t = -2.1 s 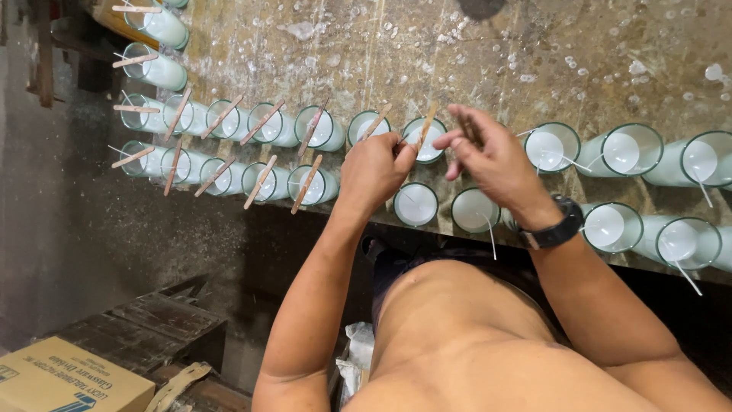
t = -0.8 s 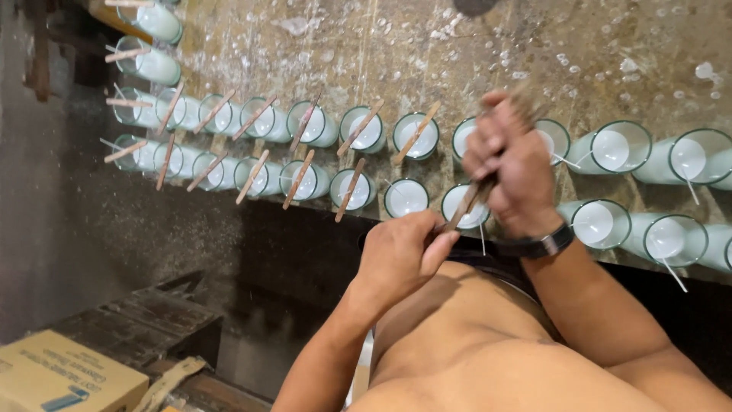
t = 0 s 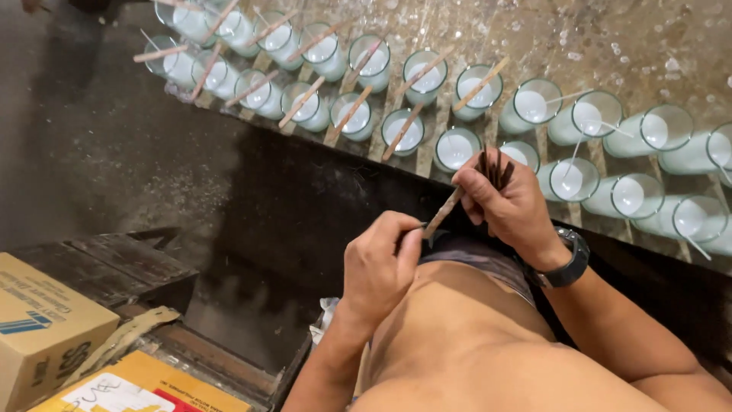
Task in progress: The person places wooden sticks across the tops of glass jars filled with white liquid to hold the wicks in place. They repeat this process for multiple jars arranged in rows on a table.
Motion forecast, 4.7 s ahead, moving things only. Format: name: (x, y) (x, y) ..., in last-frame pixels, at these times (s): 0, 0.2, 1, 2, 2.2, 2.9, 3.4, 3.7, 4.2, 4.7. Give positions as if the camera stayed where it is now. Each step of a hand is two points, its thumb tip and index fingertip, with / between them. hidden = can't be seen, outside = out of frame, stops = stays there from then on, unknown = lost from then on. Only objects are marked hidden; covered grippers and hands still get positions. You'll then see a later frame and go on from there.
bundle of wooden sticks: (494, 174) (470, 204) (464, 257) (464, 243) (459, 239) (551, 219) (575, 226) (545, 234) (521, 252) (486, 189)
wax-stained wooden stick: (443, 213) (427, 230) (415, 226) (413, 207) (410, 205) (493, 189) (515, 187) (500, 188) (462, 197) (423, 206)
left hand: (416, 228)/(417, 225) (410, 243)/(412, 233) (416, 237)/(412, 237) (415, 221)/(426, 222) (413, 214)/(420, 225) (469, 222)/(460, 228) (472, 207)/(470, 217) (460, 208)/(461, 210) (463, 238)/(473, 233) (386, 257)/(400, 240)
right hand: (464, 171)/(457, 182) (443, 196)/(437, 211) (442, 240)/(425, 234) (428, 216)/(422, 221) (427, 220)/(419, 216) (548, 194)/(530, 187) (577, 195)/(558, 194) (546, 200)/(535, 193) (520, 233)/(491, 221) (452, 188)/(439, 175)

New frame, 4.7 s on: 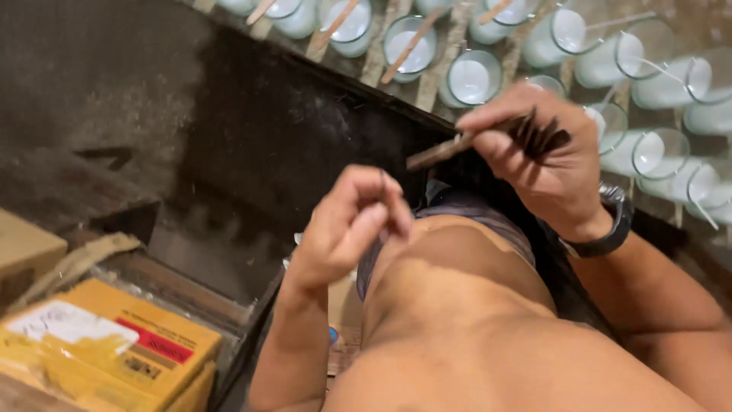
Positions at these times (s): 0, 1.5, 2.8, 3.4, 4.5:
bundle of wooden sticks: (535, 134) (483, 76) (484, 106) (522, 92) (613, 124)
wax-stained wooden stick: (444, 150) (429, 83) (455, 79) (472, 79) (483, 82)
left hand: (388, 211)/(407, 190) (421, 111)/(428, 107) (447, 109)/(452, 90) (459, 108)/(465, 92) (465, 115)/(448, 71)
right hand: (491, 128)/(471, 109) (489, 93)/(477, 71) (484, 123)/(460, 86) (508, 100)/(496, 76) (604, 88)/(584, 72)

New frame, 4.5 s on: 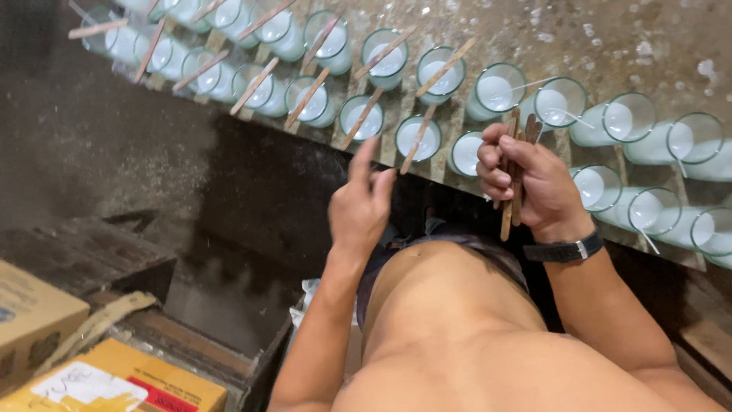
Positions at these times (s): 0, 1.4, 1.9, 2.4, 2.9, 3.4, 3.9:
bundle of wooden sticks: (516, 172) (582, 150) (599, 110) (574, 119) (561, 119) stops
pale wooden stick: hidden (539, 103) (554, 72) (567, 60) (547, 62) (544, 63) (541, 67)
left hand: (391, 174)/(374, 140) (507, 138)/(513, 159) (524, 109)/(533, 125) (540, 81)/(540, 108) (530, 79)/(528, 108) (522, 82)/(521, 111) (518, 86)/(518, 114)
right hand: (501, 143)/(484, 131) (603, 107)/(578, 96) (582, 115)/(579, 78) (562, 102)/(559, 65) (547, 110)/(541, 64) (543, 108)/(536, 63) (549, 109)/(537, 69)

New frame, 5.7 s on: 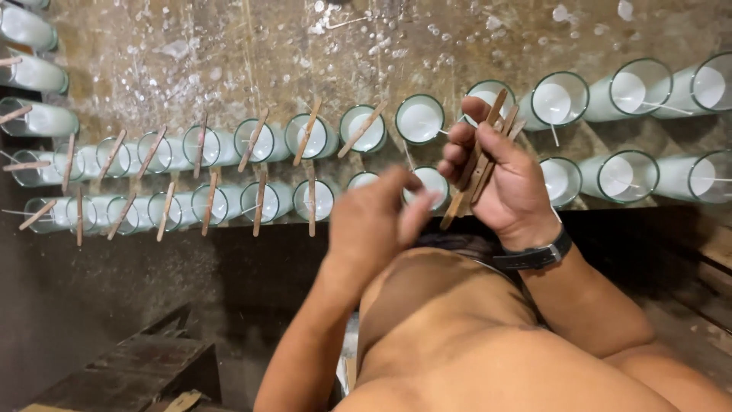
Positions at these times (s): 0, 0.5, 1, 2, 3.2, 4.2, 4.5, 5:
bundle of wooden sticks: (482, 158) (478, 168) (536, 143) (476, 136) (468, 135) (469, 149) (462, 146) (526, 125)
brown wooden stick: hidden hidden (463, 173) (435, 122) (417, 119) (419, 115) (420, 114) (429, 117)
left hand: (428, 194)/(416, 184) (456, 198)/(449, 197) (437, 208)/(436, 213) (419, 149)/(413, 163) (416, 148)/(409, 163) (413, 142)/(410, 159) (416, 140)/(407, 157) (434, 143)/(414, 136)
right hand: (483, 127)/(467, 105) (473, 148)/(449, 119) (501, 133)/(484, 122) (466, 146)/(444, 118) (446, 144)/(421, 111) (446, 142)/(425, 115) (453, 150)/(442, 105) (501, 118)/(487, 96)

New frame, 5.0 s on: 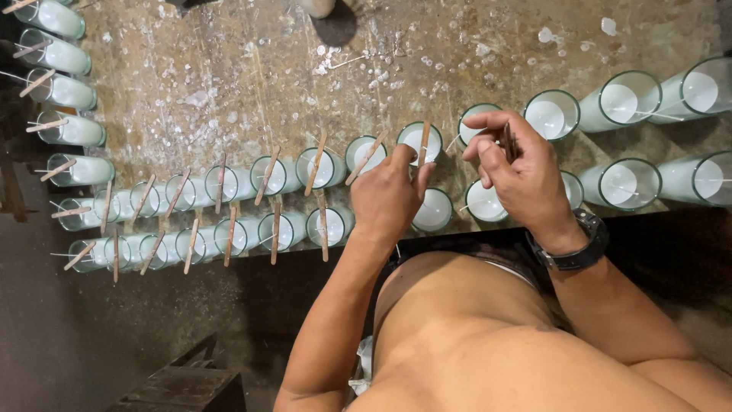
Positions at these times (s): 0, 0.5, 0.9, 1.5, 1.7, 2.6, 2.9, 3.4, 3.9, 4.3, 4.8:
bundle of wooden sticks: (508, 145) (524, 170) (470, 205) (450, 242) (438, 246) (397, 259) (397, 257) (398, 260) (400, 255) (392, 252) (381, 246)
brown wooden stick: hidden hidden hidden (380, 245) (380, 247) (382, 247) (380, 245) (380, 239) (373, 229) (383, 230) (376, 240)
left hand: (429, 166)/(410, 161) (427, 163)/(407, 158) (445, 253)/(436, 250) (367, 284)/(373, 287) (364, 287)/(369, 289) (364, 283)/(370, 284) (363, 282)/(368, 282) (366, 274)/(371, 277) (363, 264)/(369, 270) stops
right hand: (484, 141)/(469, 122) (499, 150)/(483, 134) (463, 178)/(445, 162) (436, 236)/(420, 225) (402, 261)/(385, 244) (380, 255)/(379, 255) (381, 252)/(381, 252) (381, 252)/(379, 254) (384, 250)/(378, 237) (371, 254)/(366, 250) (364, 243)/(361, 245)

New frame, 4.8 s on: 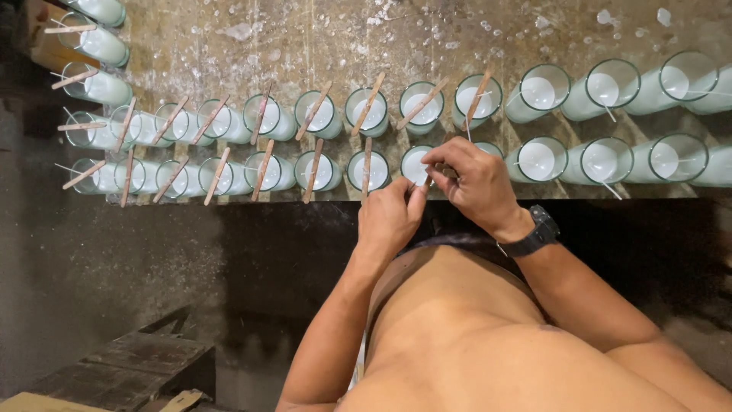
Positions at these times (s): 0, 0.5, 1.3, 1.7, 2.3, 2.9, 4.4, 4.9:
bundle of wooden sticks: (447, 171) (446, 158) (456, 152) (499, 173) (539, 178) hidden hidden hidden
brown wooden stick: (430, 175) (422, 173) (422, 160) stops
tan wooden stick: hidden hidden hidden hidden (489, 194) (462, 146) (462, 152) (468, 154)
left hand: (422, 189)/(415, 203) (418, 188)/(407, 204) (418, 173)/(404, 174) (451, 204)/(437, 196) (463, 216)/(454, 216) (437, 186)/(444, 195) (437, 179)/(439, 194) (448, 183)/(447, 198)
right hand: (428, 167)/(426, 166) (422, 155)/(422, 154) (428, 149)/(429, 140) (502, 140)/(484, 129) (517, 167)/(500, 168) (469, 149)/(478, 133) (468, 161)/(465, 164) (487, 148)/(483, 137)

